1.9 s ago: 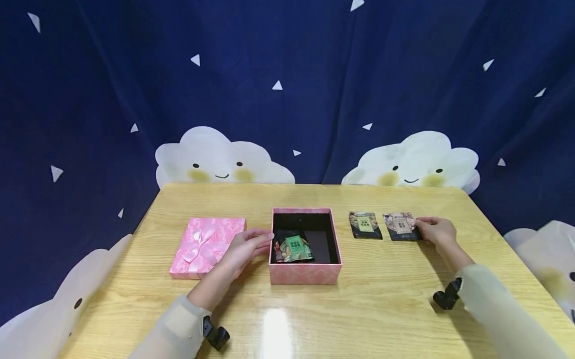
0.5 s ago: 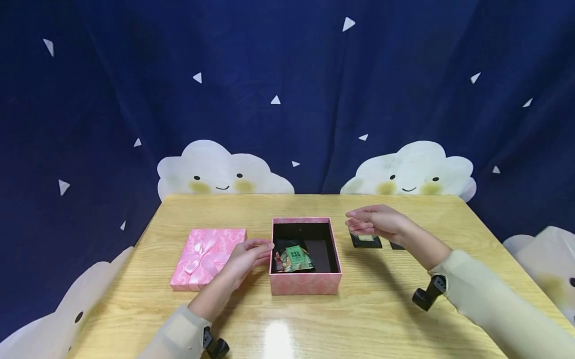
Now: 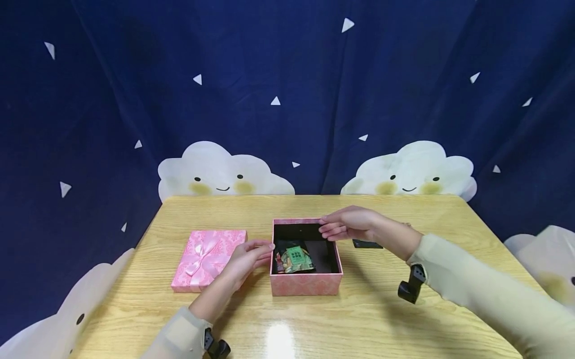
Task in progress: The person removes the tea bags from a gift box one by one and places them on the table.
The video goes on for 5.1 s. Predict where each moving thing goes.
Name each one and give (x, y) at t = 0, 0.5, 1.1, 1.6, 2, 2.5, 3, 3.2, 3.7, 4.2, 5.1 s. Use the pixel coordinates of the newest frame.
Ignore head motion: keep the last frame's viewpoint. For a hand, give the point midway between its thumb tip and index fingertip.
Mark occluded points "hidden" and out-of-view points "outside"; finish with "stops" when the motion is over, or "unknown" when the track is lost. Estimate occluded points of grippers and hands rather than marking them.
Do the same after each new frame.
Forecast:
green-label tea bag: (295, 256) (295, 256) (295, 256) (295, 256) (295, 256) (293, 256) (287, 255) (285, 256) (288, 250) (293, 242) (309, 229)
right hand: (322, 223) (302, 224) (297, 229) (300, 237) (300, 235) (300, 238) (296, 242) (295, 245) (299, 238) (304, 229) (322, 222)

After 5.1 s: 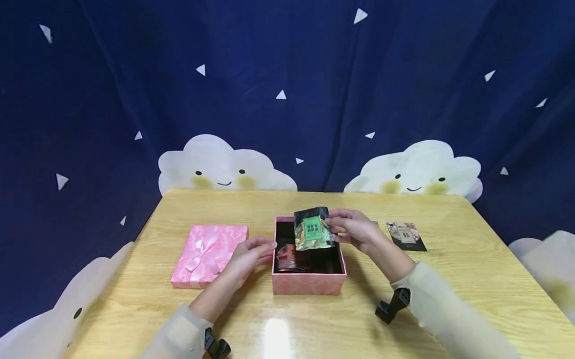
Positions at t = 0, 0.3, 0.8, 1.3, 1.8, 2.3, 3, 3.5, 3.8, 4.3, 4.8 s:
green-label tea bag: (313, 228) (316, 228) (322, 229) (338, 228) (360, 230) (363, 248) (363, 268) (361, 268) (358, 269) stops
right hand: (327, 221) (331, 219) (338, 221) (353, 221) (375, 224) (376, 243) (374, 260) (376, 261) (372, 262) (370, 257) (347, 235)

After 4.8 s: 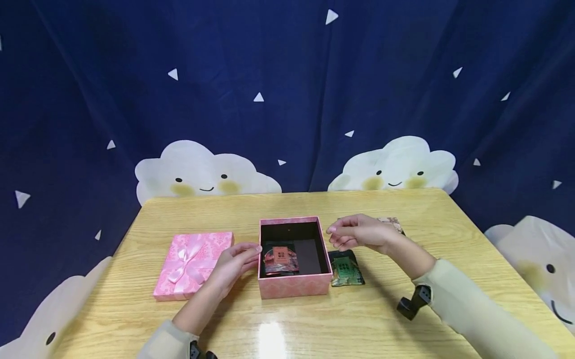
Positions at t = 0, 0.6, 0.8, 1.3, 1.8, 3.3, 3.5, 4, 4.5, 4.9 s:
pink-label tea bag: (280, 257) (280, 257) (280, 257) (280, 257) (280, 257) (274, 253) (271, 250) (276, 247) (281, 247) (284, 245)
right hand: (332, 234) (301, 235) (296, 237) (288, 244) (286, 239) (278, 243) (276, 242) (287, 238) (293, 238) (296, 237)

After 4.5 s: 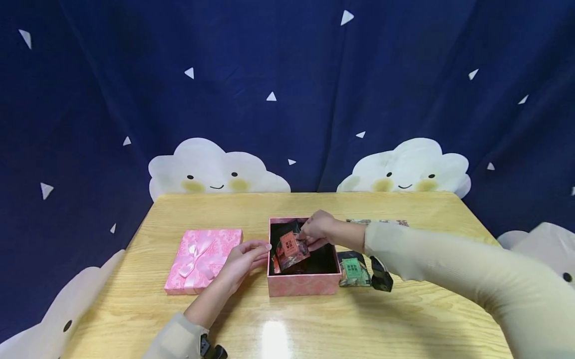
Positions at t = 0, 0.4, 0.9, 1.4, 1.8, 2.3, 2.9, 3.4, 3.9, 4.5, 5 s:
pink-label tea bag: (290, 246) (293, 244) (296, 234) (304, 226) (314, 222) (331, 222) (345, 224) (357, 230) (367, 233) (377, 239) (384, 243)
right hand: (302, 237) (305, 236) (311, 229) (321, 223) (330, 219) (348, 221) (362, 222) (373, 228) (383, 232) (391, 236) (395, 238)

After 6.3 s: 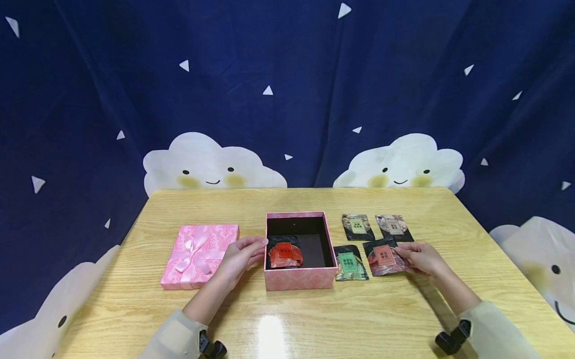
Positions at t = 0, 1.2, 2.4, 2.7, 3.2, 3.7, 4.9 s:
pink-label tea bag: (384, 256) (384, 270) stops
right hand: (396, 252) (385, 235) (311, 221) (301, 229) (291, 234) stops

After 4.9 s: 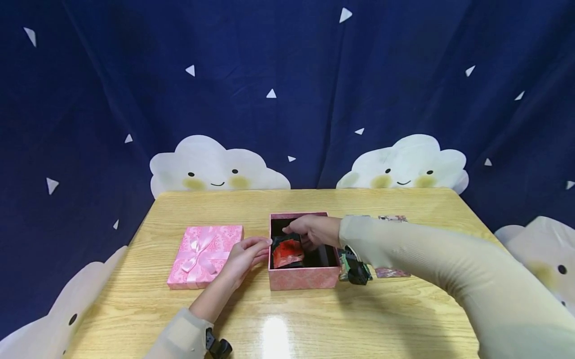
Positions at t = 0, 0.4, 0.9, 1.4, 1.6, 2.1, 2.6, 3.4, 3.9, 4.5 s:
red tea bag: (287, 250) (282, 250) (285, 245) (289, 245) (289, 243) (293, 240) (300, 237) (316, 232) (333, 233) (362, 233)
right hand: (291, 234) (286, 246) (295, 239) (304, 237) (303, 238) (305, 235) (312, 233) (330, 226) (347, 227) (377, 229)

